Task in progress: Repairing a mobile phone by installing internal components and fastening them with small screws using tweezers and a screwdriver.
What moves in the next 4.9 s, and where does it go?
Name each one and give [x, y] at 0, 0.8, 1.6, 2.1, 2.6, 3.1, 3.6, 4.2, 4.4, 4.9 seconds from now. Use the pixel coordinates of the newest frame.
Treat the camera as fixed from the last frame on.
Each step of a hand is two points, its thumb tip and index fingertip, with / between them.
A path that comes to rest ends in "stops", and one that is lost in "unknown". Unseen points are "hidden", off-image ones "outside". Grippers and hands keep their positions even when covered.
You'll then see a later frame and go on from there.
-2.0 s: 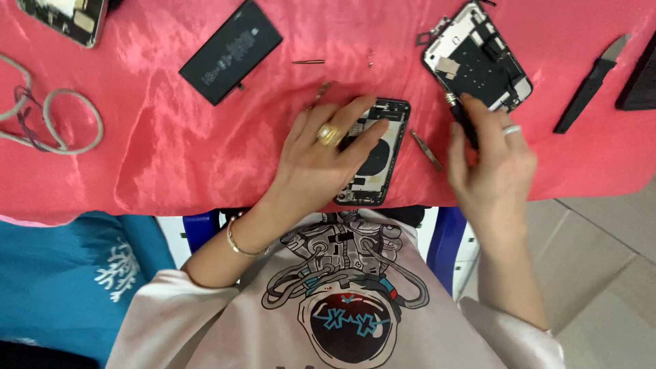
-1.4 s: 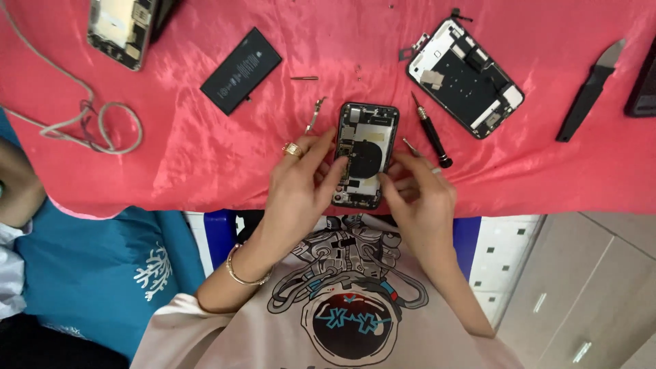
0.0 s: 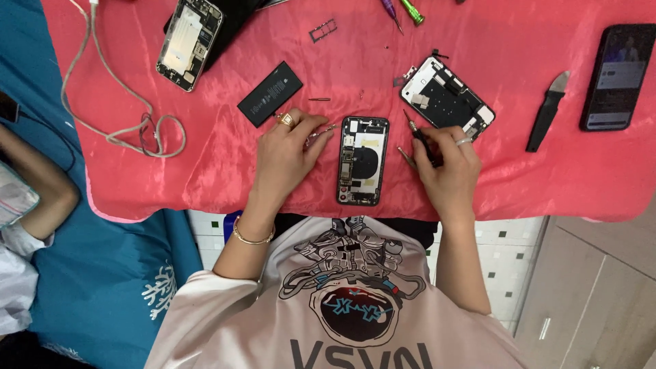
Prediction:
metal tweezers: [407, 158] [407, 158] [402, 112] [375, 92] [369, 87] [365, 85] [364, 85] [373, 92] stops
small flex cable: [319, 133] [333, 128] [331, 112] stops
left hand: [330, 132]/[326, 123] [328, 131]/[326, 127] [324, 114]/[324, 107] [321, 113]/[319, 106] stops
right hand: [415, 140]/[421, 132] [421, 141]/[422, 136] [400, 109]/[401, 103] [377, 86]/[377, 84] [381, 74]/[375, 79] [379, 69]/[371, 78] [379, 69]/[370, 80] [380, 83]/[379, 87] [381, 82]/[381, 85] [383, 84]/[383, 82]

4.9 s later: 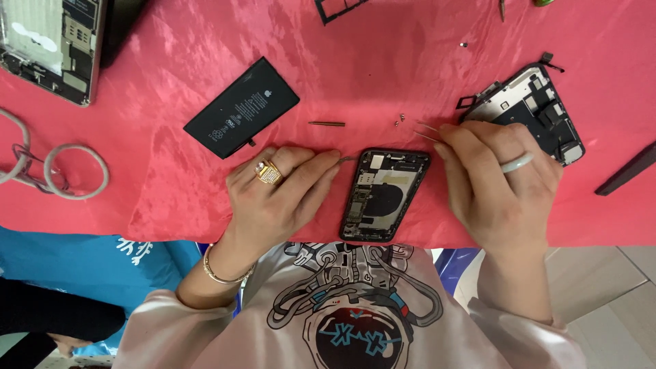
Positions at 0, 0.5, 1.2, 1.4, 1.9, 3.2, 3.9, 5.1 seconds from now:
metal tweezers: [433, 134] [413, 138] [415, 142] [416, 145] [414, 194] outside outside [466, 365]
tiny screw: [396, 124] [396, 124] [395, 126] [397, 131] [396, 182] hidden hidden hidden
left hand: [332, 161]/[333, 153] [332, 163]/[333, 153] [332, 161]/[332, 154] [332, 161]/[332, 154] [342, 199]/[342, 181] [443, 349]/[467, 346] outside outside/[470, 366]
right hand: [447, 131]/[448, 128] [422, 135]/[429, 137] [416, 137]/[423, 138] [417, 144]/[424, 142] [416, 195]/[429, 197] outside outside outside

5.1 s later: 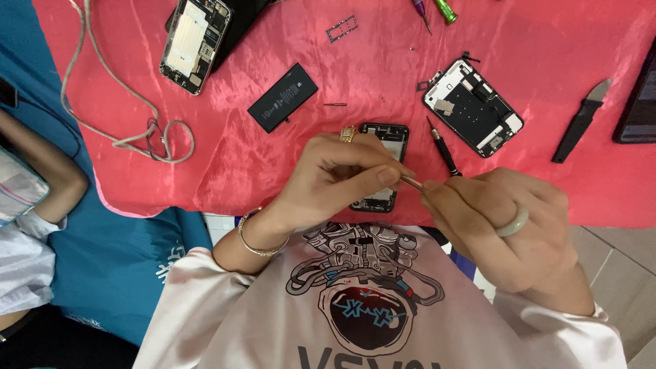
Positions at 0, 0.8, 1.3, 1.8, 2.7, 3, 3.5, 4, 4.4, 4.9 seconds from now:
metal tweezers: [414, 183] [421, 172] [412, 139] [401, 133] [399, 133] [402, 140] [419, 158] [420, 158] [423, 183] [394, 181]
left hand: [395, 174]/[411, 170] [384, 154]/[392, 150] [352, 129]/[352, 121] [349, 107]/[355, 99] [343, 118]/[347, 106] [360, 132]/[360, 118] [379, 147]/[381, 132] [359, 149]/[359, 141] [371, 162]/[377, 155] [377, 180]/[382, 183]
right hand: [432, 194]/[434, 186] [420, 177]/[429, 173] [400, 137]/[402, 135] [389, 132]/[393, 130] [393, 130]/[395, 130] [392, 135]/[396, 137] [407, 157]/[410, 156] [423, 156]/[416, 153] [410, 195]/[417, 178] [400, 189]/[404, 178]

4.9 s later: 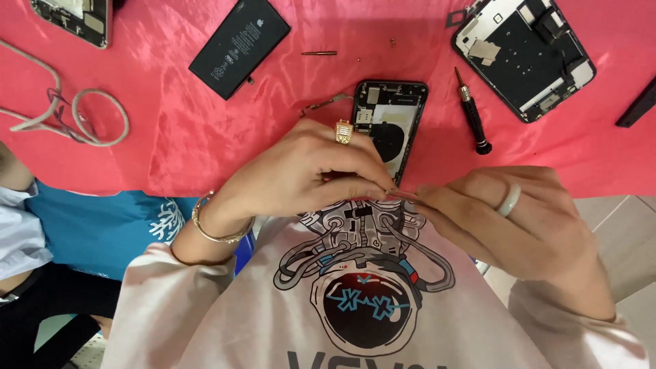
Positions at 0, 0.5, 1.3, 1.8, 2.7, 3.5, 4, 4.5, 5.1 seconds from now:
metal tweezers: [408, 196] [403, 201] [391, 205] [397, 203] [409, 231] [391, 239] [385, 233] [389, 234] [400, 227]
left hand: [383, 195]/[390, 194] [383, 199]/[387, 197] [376, 209]/[377, 204] [381, 205]/[382, 198] [389, 241]/[380, 230] [379, 253]/[374, 240] [372, 250]/[364, 234] [374, 247]/[366, 231] [377, 233]/[379, 227]
right hand: [416, 207]/[424, 192] [426, 199]/[421, 199] [418, 206]/[407, 203] [420, 203]/[418, 203] [432, 238]/[431, 227] [430, 239]/[412, 235] [422, 239]/[406, 232] [424, 240]/[411, 232] [429, 236]/[424, 227]

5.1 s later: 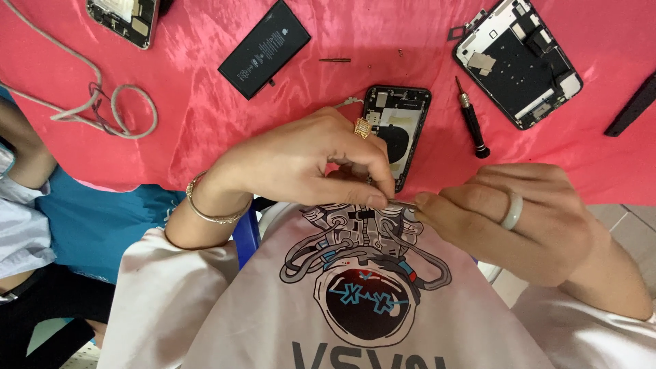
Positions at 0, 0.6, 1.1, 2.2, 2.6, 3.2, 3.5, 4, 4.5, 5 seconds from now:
metal tweezers: [407, 203] [411, 202] [412, 193] [407, 104] [407, 104] [408, 104] [413, 106] [436, 147] stops
left hand: [386, 207]/[388, 203] [388, 201]/[389, 199] [389, 187]/[393, 182] [363, 104]/[365, 96] [367, 105]/[367, 96] [363, 104]/[366, 97] [366, 104]/[366, 97] [367, 111]/[370, 101] [376, 102]/[377, 97] [374, 107]/[373, 85]
right hand: [433, 210]/[428, 202] [419, 204]/[429, 198] [422, 197]/[428, 183] [406, 101]/[417, 93] [406, 102]/[415, 91] [405, 102]/[417, 91] [410, 107]/[419, 96] [430, 139]/[443, 136] [487, 126]/[492, 121] [446, 102]/[451, 89]

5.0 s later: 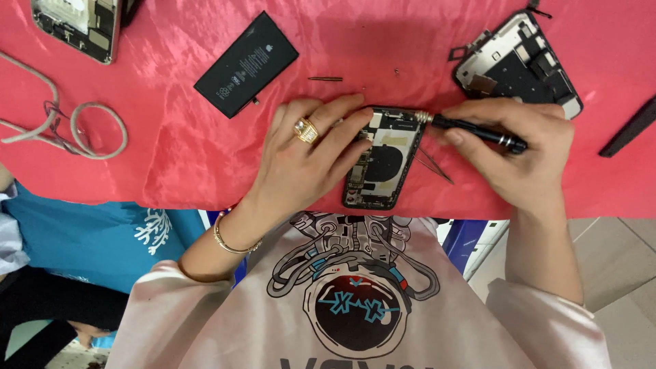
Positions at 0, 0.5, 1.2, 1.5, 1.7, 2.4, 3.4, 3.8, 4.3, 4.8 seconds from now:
black precision screwdriver: [466, 128] [464, 131] [454, 132] [453, 134] [453, 135] [443, 140] [431, 151] [425, 155] stops
right hand: [444, 130]/[450, 116] [442, 126]/[445, 123] [433, 126]/[438, 121] [433, 128]/[437, 123] [433, 127]/[437, 122] [427, 133]/[433, 131] [421, 138]/[437, 138] [415, 140]/[427, 139] stops

